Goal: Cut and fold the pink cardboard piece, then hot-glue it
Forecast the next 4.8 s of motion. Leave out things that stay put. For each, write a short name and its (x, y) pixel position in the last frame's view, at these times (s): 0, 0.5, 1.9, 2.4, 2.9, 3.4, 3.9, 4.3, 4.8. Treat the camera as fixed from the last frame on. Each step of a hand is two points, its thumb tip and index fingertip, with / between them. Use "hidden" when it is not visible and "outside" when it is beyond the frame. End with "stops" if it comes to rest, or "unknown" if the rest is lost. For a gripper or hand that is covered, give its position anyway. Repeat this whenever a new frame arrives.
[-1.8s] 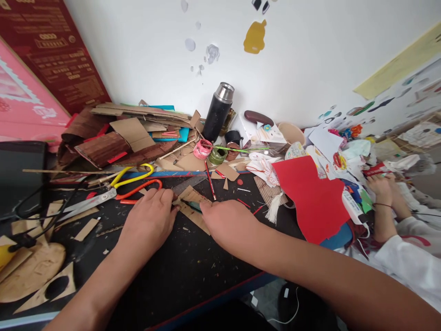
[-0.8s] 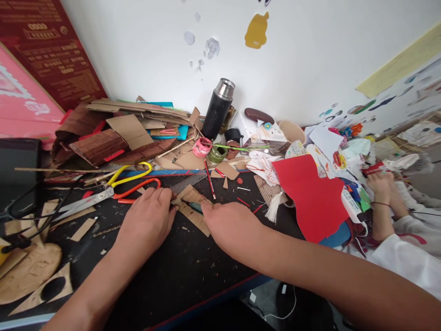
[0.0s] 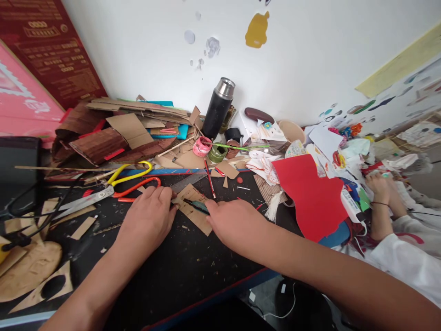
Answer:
pink cardboard piece with brown back: (194, 208) (193, 207) (196, 214) (199, 215) (196, 201) (192, 182) (196, 164) (196, 168) (192, 170)
dark green utility knife: (202, 207) (201, 205) (205, 210) (220, 203) (206, 202) (205, 219) stops
right hand: (211, 217)/(211, 210) (209, 214)/(209, 208) (212, 221)/(213, 216) (223, 211)/(217, 200) (206, 212)/(203, 199) (213, 185)/(205, 196) (207, 164)/(206, 183) (206, 172)/(204, 187) (197, 185)/(194, 181)

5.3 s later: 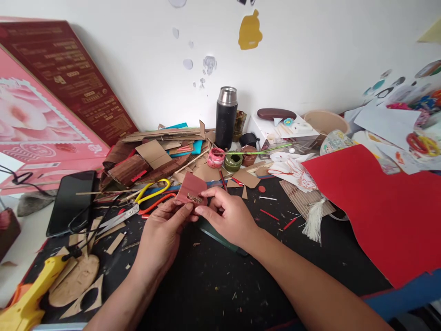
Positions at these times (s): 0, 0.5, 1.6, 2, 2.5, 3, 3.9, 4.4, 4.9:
left hand: (197, 205)/(194, 202) (197, 205)/(194, 198) (201, 205)/(197, 198) (192, 199)/(198, 197) (192, 200)/(198, 198) (194, 200)/(200, 196) (201, 205)/(201, 196) (201, 205)/(201, 195) (205, 209)/(201, 198)
right hand: (198, 206)/(199, 198) (202, 203)/(198, 200) (205, 203)/(202, 202) (206, 204)/(203, 202) (207, 206)/(205, 207) stops

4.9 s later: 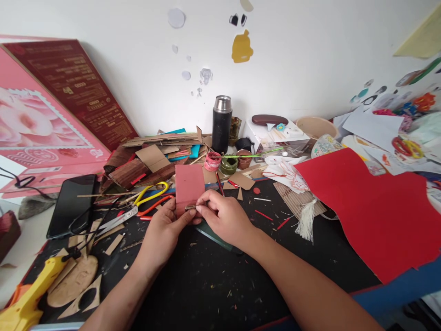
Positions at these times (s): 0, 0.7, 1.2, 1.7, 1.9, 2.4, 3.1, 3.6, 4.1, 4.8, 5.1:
pink cardboard piece with brown back: (189, 188) (185, 184) (186, 183) (179, 181) (181, 183) (197, 191) (195, 190) (198, 192) (202, 187) (193, 192) (193, 186)
left hand: (201, 208)/(198, 199) (195, 205)/(196, 198) (195, 204)/(195, 201) (186, 200)/(188, 202) (187, 201)/(189, 208) (191, 209)/(177, 193) (198, 216)/(203, 213) (179, 201)/(178, 204) (186, 199)/(179, 196) (208, 218)/(203, 218) (201, 209)/(196, 212)
right hand: (200, 207)/(198, 207) (193, 205)/(198, 208) (198, 204)/(198, 208) (198, 200)/(199, 206) (200, 194)/(204, 204) (200, 197)/(210, 211) (198, 203)/(208, 216) (202, 197)/(211, 209) (207, 191)/(211, 202) (201, 196)/(204, 206) (197, 201)/(198, 209)

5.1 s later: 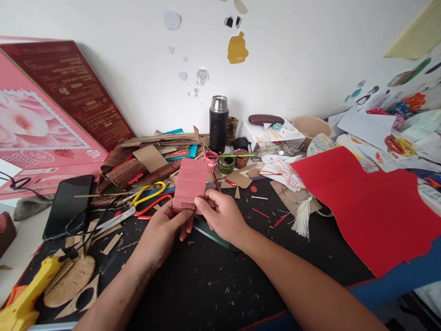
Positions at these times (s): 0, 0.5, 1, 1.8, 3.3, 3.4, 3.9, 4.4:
left hand: (198, 207)/(194, 210) (190, 207)/(193, 208) (199, 209)/(195, 208) (192, 207)/(190, 206) (192, 204)/(187, 202) (192, 205)/(186, 204) (192, 205)/(185, 208) (192, 205)/(184, 193)

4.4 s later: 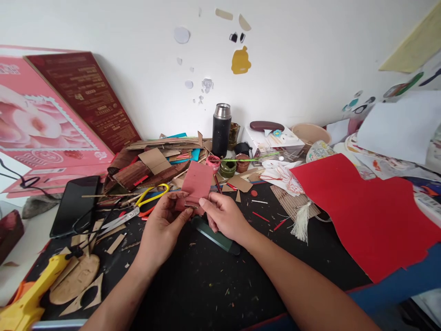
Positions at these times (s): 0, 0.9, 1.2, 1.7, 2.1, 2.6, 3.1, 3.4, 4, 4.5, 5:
left hand: (195, 207)/(187, 196) (195, 205)/(189, 205) (189, 206)/(193, 203) (195, 212)/(199, 209) (196, 211)/(199, 211) (189, 206)/(188, 194) (191, 204)/(184, 192) (192, 202)/(180, 192) (193, 204)/(179, 194) (190, 199)/(181, 192) (196, 207)/(191, 197)

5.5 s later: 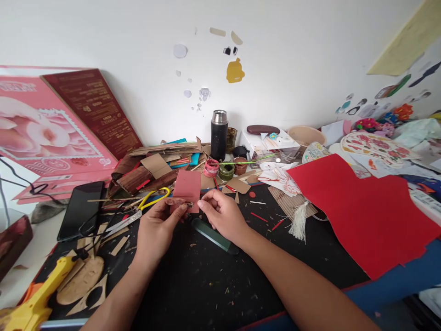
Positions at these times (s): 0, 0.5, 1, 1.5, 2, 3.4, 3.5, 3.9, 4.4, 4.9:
pink cardboard piece with brown back: (187, 190) (192, 192) (197, 192) (197, 194) (196, 197) (180, 193) (180, 193) (181, 192) (175, 190) (180, 192)
left hand: (189, 203)/(185, 205) (196, 207)/(193, 206) (190, 209)/(193, 203) (193, 209)/(197, 206) (188, 205)/(191, 207) (183, 197)/(185, 198) (184, 197)/(186, 198) (186, 199)/(188, 198) (179, 195)/(181, 193) (186, 199)/(187, 193)
right hand: (198, 201)/(201, 205) (197, 209)/(196, 208) (199, 207)/(199, 206) (199, 209)/(200, 208) (199, 209)/(199, 207) (195, 211)/(191, 209) (195, 212)/(190, 208) (192, 217)/(186, 210) (198, 206)/(193, 204) (198, 206)/(197, 203)

